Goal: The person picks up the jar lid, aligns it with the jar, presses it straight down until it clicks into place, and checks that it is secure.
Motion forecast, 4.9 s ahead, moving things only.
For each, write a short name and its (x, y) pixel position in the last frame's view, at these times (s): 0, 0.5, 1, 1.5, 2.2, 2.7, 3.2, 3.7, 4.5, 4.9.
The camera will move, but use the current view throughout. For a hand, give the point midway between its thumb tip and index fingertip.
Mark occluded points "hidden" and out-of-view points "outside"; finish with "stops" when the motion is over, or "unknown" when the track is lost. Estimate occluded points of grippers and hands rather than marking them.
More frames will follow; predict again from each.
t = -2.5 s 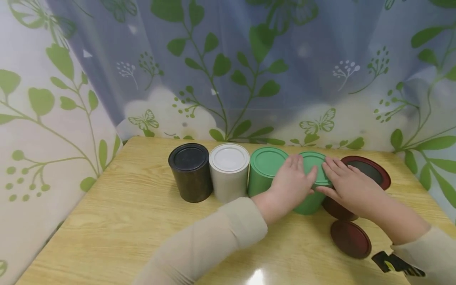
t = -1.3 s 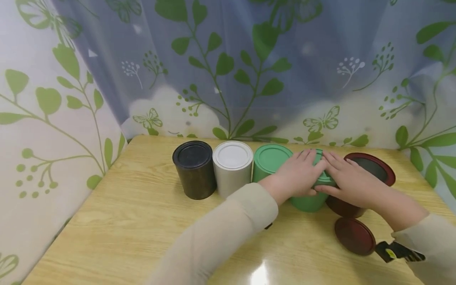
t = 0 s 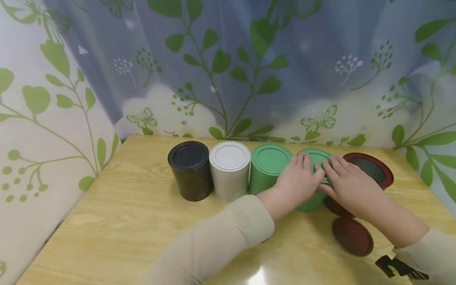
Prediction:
left hand: (312, 176) (313, 176) (312, 173) (313, 178) (314, 180) (315, 200) (316, 231) (323, 243) (327, 245) (329, 246)
right hand: (317, 173) (317, 173) (318, 174) (317, 175) (317, 174) (320, 178) (323, 184) (331, 212) (346, 227) (340, 233)

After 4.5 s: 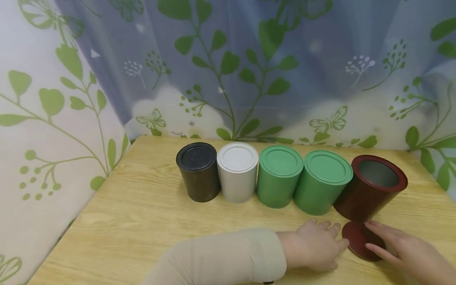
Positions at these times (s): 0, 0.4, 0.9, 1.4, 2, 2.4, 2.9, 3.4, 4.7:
dark red jar lid: (364, 241) (363, 242) (354, 242) (351, 242) (350, 242) (357, 239) (367, 227) (381, 213) (381, 174)
left hand: (337, 250) (339, 250) (347, 252) unknown
right hand: (357, 231) (351, 237) (350, 244) (346, 239) (343, 238) (348, 236) (360, 227) (370, 214) (376, 173)

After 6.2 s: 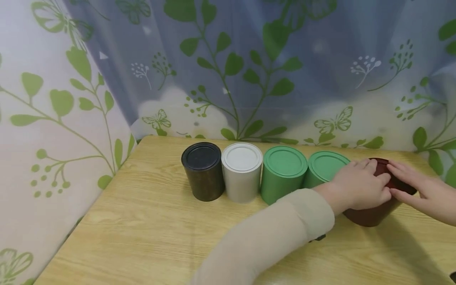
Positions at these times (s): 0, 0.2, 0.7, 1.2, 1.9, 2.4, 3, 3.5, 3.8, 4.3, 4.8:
left hand: (383, 182) (384, 185) (384, 186) (386, 186) (386, 184) (382, 183) (381, 185) (377, 188) (377, 185) (378, 193) (374, 199)
right hand: (379, 174) (379, 175) (377, 175) (381, 176) (383, 179) (385, 180) (388, 180) (387, 180) stops

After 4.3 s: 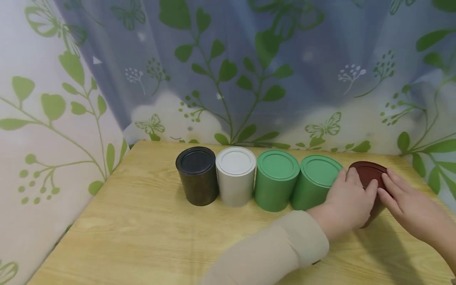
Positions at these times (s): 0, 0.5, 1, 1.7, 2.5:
left hand: (366, 194) (363, 200) (364, 199) (357, 222) (305, 229)

